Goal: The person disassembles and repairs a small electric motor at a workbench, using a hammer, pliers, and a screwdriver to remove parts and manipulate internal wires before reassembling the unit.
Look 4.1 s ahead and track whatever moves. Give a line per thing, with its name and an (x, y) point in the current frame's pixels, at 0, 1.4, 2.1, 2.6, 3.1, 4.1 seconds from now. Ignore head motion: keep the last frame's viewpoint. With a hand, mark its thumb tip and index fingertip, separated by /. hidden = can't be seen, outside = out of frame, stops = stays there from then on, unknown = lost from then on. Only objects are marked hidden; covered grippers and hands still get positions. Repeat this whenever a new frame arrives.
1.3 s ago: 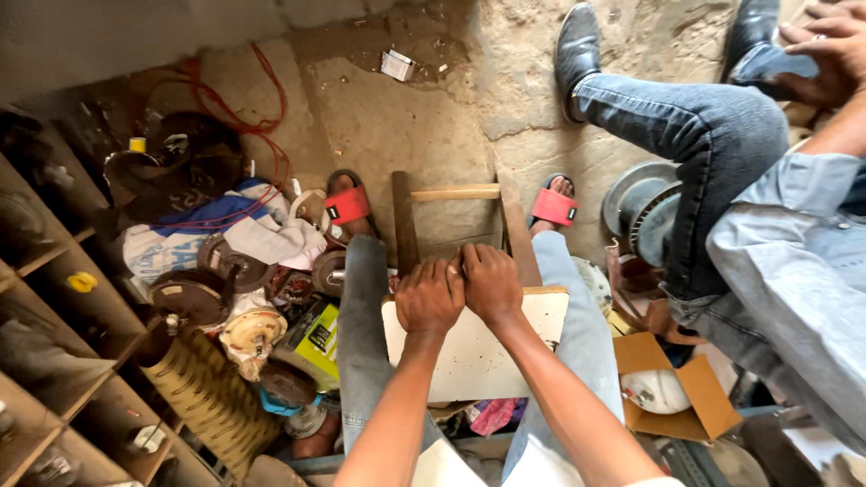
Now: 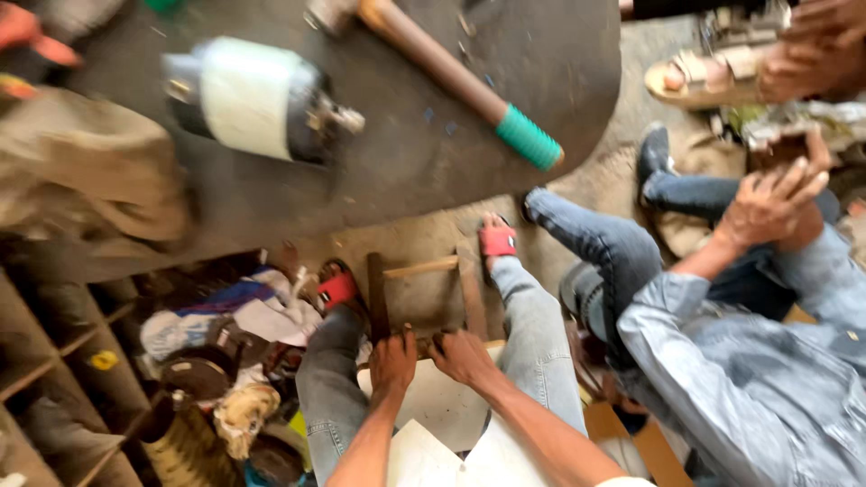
wooden stool with white seat: (433, 381) (387, 308) (382, 301) (392, 442) hidden hidden
left hand: (409, 328)/(403, 343) (365, 245)/(360, 267) (352, 241)/(348, 248) (365, 367)/(366, 343) (114, 353)/(94, 320) (125, 220)/(78, 198)
right hand: (430, 344)/(441, 350) (377, 246)/(400, 252) (373, 236)/(397, 245) (308, 271)/(284, 273) (704, 242)/(648, 150) (524, 68)/(525, 49)

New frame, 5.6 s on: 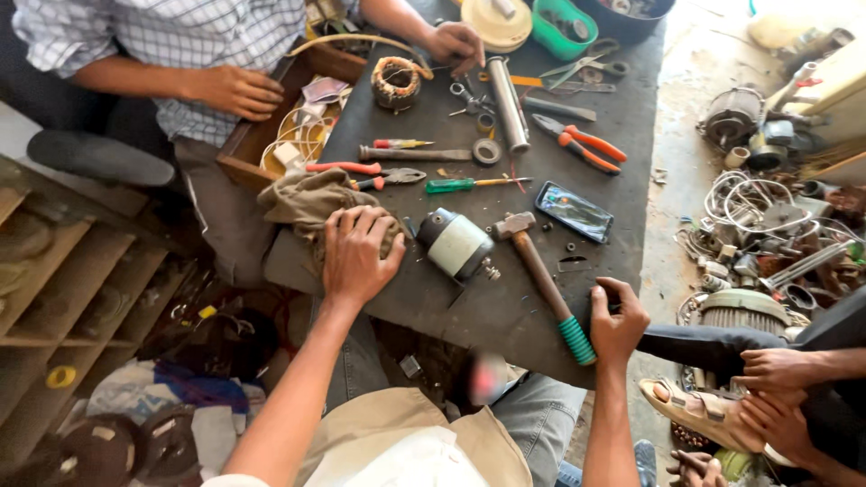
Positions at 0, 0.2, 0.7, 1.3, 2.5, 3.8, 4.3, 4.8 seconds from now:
brown cloth rag: (314, 207) (314, 207) (314, 207) (331, 210) (351, 209) (326, 212) (368, 229) (346, 246)
left hand: (400, 237)/(391, 221) (401, 238)/(391, 222) (403, 238)/(393, 222) (382, 244)/(355, 218) (376, 216)/(358, 155) (317, 172)/(297, 158) (404, 198)/(386, 169) (357, 233)/(340, 208)

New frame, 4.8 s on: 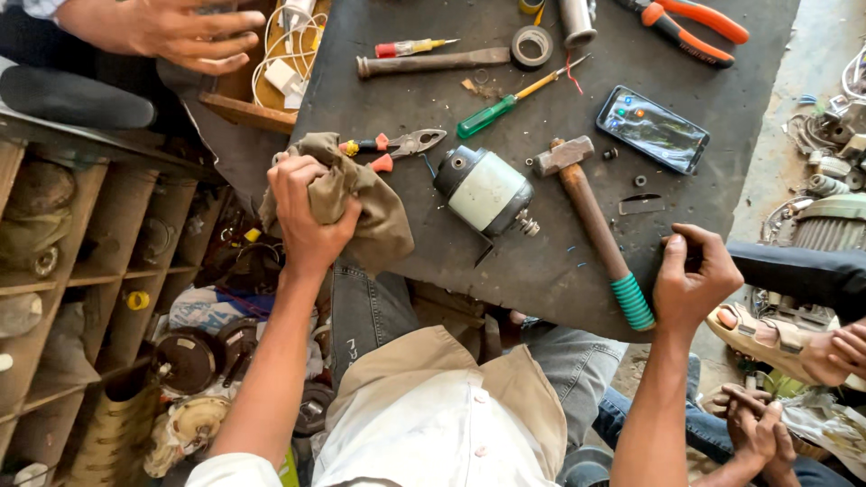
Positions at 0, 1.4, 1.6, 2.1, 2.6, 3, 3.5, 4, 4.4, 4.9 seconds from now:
brown cloth rag: (349, 203) (366, 173) (365, 174) (338, 168) stops
hammer with green grip: (595, 227) (648, 219) (628, 227) (590, 223) (599, 242) stops
small black motor with pale band: (484, 191) (484, 191) (484, 191) (484, 191) (484, 196) (483, 191) (467, 183) (443, 179) (406, 186) (488, 199)
left hand: (357, 192)/(329, 166) (393, 158)/(364, 128) (393, 155)/(362, 127) (481, 217)/(442, 157) (527, 254)/(477, 160) (523, 252)/(484, 153) (498, 216)/(452, 142) (439, 208)/(429, 141) (413, 210)/(388, 148) (519, 231)/(503, 171)
right hand: (680, 238)/(676, 230) (643, 267)/(664, 262) (625, 273)/(649, 270) (602, 265)/(624, 261) (670, 224)/(674, 230) (682, 232)/(680, 235) (683, 231)/(679, 234) (682, 226)/(677, 229) (684, 225)/(681, 228) (689, 227)/(687, 229)

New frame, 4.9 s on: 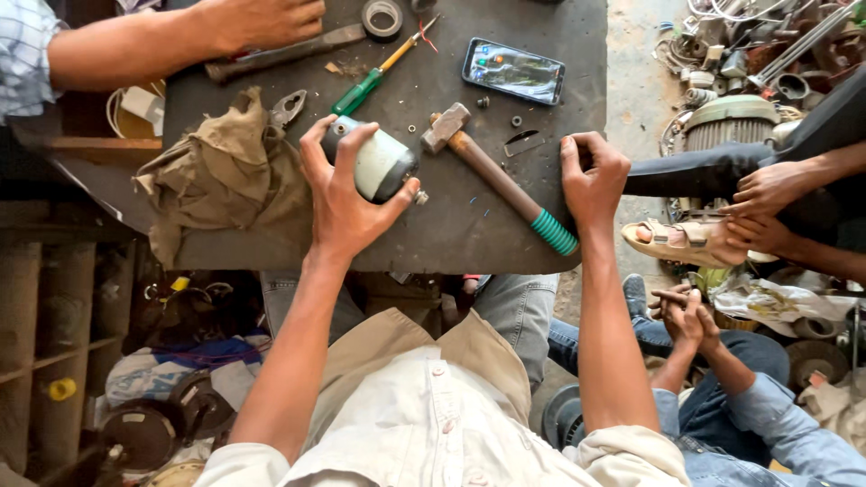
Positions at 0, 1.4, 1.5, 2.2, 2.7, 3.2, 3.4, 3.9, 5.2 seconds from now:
left hand: (409, 183)/(367, 124) (411, 195)/(331, 112) (411, 196)/(325, 113) (412, 201)/(304, 107) (402, 202)/(304, 111) (374, 189)/(309, 118) (359, 169)/(312, 112) outside outside
right hand: (569, 139)/(569, 143) (571, 143)/(573, 145) (571, 143)/(574, 145) (572, 144)/(575, 146) (563, 141)/(567, 143) (565, 150)/(566, 149) (564, 144)/(565, 146) (559, 123)/(562, 126) (559, 132)/(566, 130)

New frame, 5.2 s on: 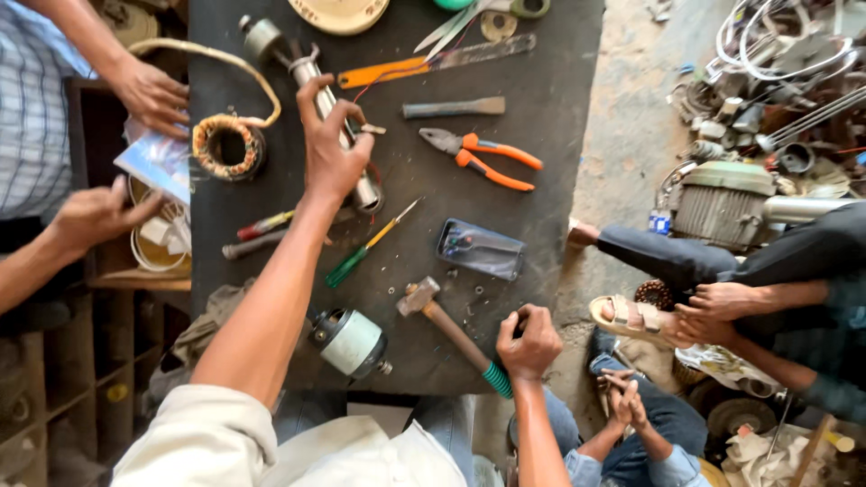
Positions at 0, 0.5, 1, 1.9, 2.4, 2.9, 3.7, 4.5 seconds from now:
orange-handled pliers: (482, 156) (482, 156) (482, 156) (522, 162) (485, 161) stops
short flat steel chisel: (453, 108) (453, 108) (453, 108) (453, 108) (471, 96) (464, 136) stops
orange hacksaw blade: (436, 62) (436, 62) (436, 62) (436, 62) (436, 62) (437, 56) (437, 85) (437, 85)
large scissors with olive handles: (476, 14) (476, 14) (476, 14) (476, 14) (476, 14) (476, 14) hidden (479, 112)
green basket of metal parts: (453, 3) (453, 3) (453, 3) hidden hidden hidden hidden outside
left hand: (363, 136)/(355, 123) (334, 165)/(317, 140) (337, 190)/(315, 173) (339, 186)/(315, 168) (336, 186)/(311, 168) (335, 185)/(310, 167) (339, 185)/(316, 167) (343, 184)/(321, 167)
right hand: (515, 314)/(521, 315) (516, 313)/(523, 312) (525, 299)/(529, 303) (529, 190)/(544, 153) (496, 105)/(492, 89) (483, 93)/(481, 68) unknown

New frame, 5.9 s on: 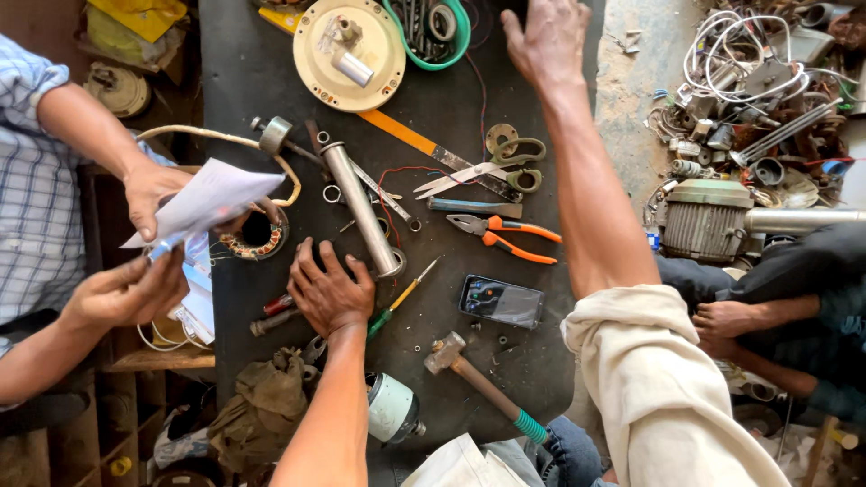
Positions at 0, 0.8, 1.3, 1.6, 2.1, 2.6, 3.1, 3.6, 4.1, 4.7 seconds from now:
round black bowl of hardware: (521, 8) (552, 72) (544, 73) (544, 73) (544, 73) (543, 83) (533, 96) (534, 99) (538, 72) (544, 56)
left hand: (349, 257)/(325, 243) (349, 254)/(316, 246) (344, 253)/(317, 244) (344, 253)/(314, 236) (345, 252)/(316, 236) (348, 252)/(314, 241) (348, 260)/(318, 244) (347, 258)/(313, 248) (314, 277)/(292, 252) (306, 342)/(291, 288)
right hand: (506, 17)/outside (515, 154)/(526, 143) (526, 188)/(528, 183) (559, 197)/(560, 188) (568, 174)/(579, 164) (590, 111)/(596, 110) (572, 120)/(579, 107) (575, 111)/(586, 103) (573, 88)/(612, 51) (586, 80)/(603, 62)

